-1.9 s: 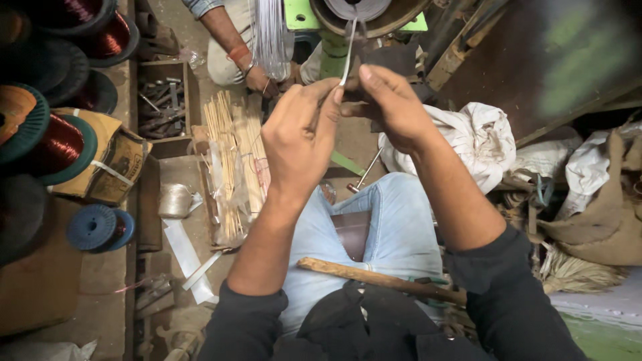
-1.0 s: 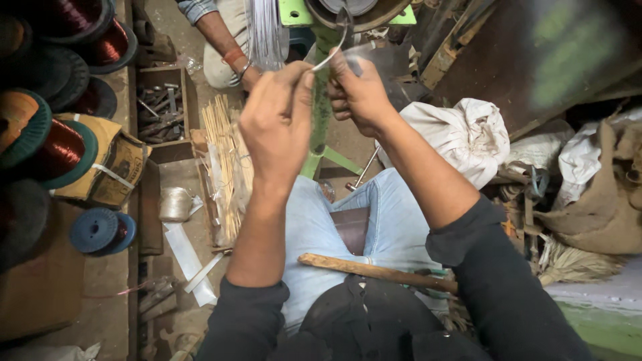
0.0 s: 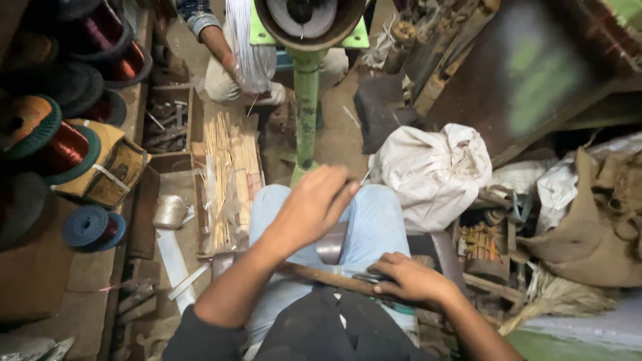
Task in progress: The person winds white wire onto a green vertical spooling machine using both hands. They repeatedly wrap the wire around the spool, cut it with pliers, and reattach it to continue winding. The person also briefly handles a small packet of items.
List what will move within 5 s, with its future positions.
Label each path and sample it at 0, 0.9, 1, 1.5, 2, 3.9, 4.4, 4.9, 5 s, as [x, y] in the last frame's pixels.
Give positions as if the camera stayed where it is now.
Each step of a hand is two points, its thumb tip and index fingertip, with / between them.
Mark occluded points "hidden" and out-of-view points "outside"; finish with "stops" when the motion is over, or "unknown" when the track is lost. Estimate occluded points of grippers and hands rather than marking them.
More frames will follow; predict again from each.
short white tying cord: [361, 180] [333, 230] [332, 219] [332, 219] hidden [330, 223] [329, 225] stops
round motor housing on green swivel plate: [306, 18] [319, 18] [321, 18] [327, 17] [324, 12] hidden hidden [334, 8] [336, 8]
bundle of white wire coils: [249, 45] [250, 58] [251, 59] [251, 65] [317, 97] [377, 74] stops
right hand: [377, 288]/[368, 269] [346, 219]/[342, 212] [346, 218]/[341, 215] [349, 214]/[346, 211] [346, 218]/[343, 214] [343, 217]/[343, 213] [339, 221]/[339, 217] [335, 226]/[335, 221] [335, 227]/[334, 222]

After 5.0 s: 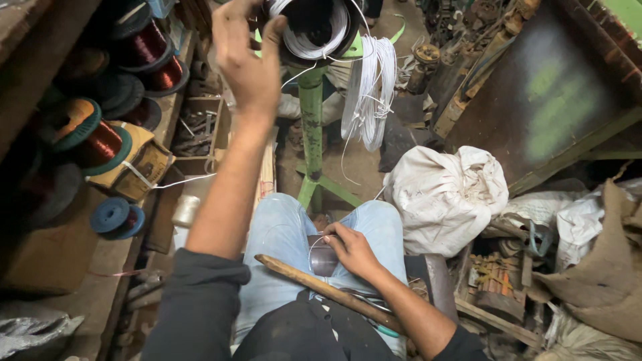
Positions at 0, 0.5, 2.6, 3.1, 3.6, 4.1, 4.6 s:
short white tying cord: [319, 240] [319, 241] [317, 244] [320, 240] [319, 243] [327, 229] [371, 100]
round motor housing on green swivel plate: [313, 28] [318, 30] hidden hidden hidden [317, 41] [311, 44]
left hand: [283, 19]/[258, 4] outside/[252, 8] unknown
right hand: [326, 239]/[327, 234] [325, 241]/[326, 237] [326, 243]/[326, 238] [329, 239]/[329, 233] [327, 242]/[326, 236] [342, 226]/[341, 222] [376, 117]/[396, 80]

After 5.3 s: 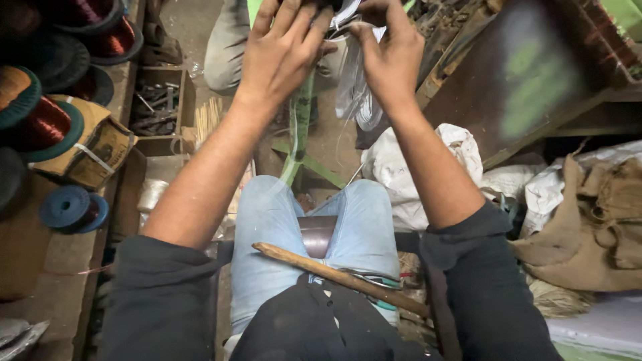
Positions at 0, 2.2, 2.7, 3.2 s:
round motor housing on green swivel plate: [336, 12] hidden hidden [329, 27]
left hand: [324, 44]/[319, 11] [321, 54]/[323, 31] [322, 46]/[325, 28] [326, 57]/[323, 47]

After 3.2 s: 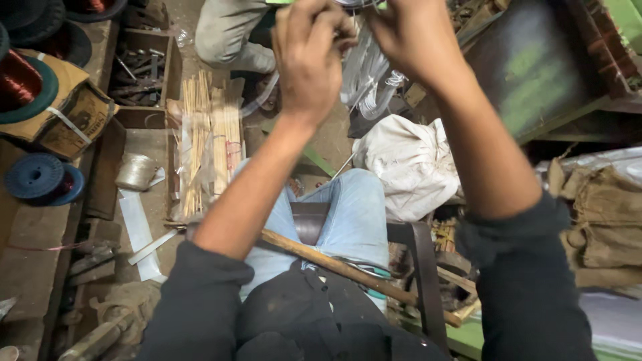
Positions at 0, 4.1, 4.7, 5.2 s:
short white tying cord: hidden [453, 56] [390, 58] [362, 74]
round motor housing on green swivel plate: [353, 3] hidden hidden outside

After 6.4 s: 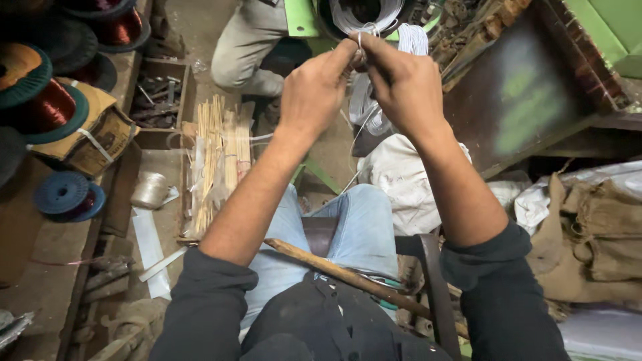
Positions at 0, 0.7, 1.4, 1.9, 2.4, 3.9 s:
green-handled scissors: [377, 282] [377, 282] [373, 281] [368, 284] [365, 266] [353, 78]
short white tying cord: [359, 42] [299, 54] hidden hidden [309, 89] [352, 94]
left hand: [344, 68]/[347, 48] [199, 66]/[197, 89] [339, 62]/[333, 49] unknown
right hand: [373, 62]/[365, 36] [400, 24]/[407, 26] [371, 300]/[365, 276] [364, 284]/[369, 279] [365, 262]/[370, 264] [345, 83]/[348, 84]

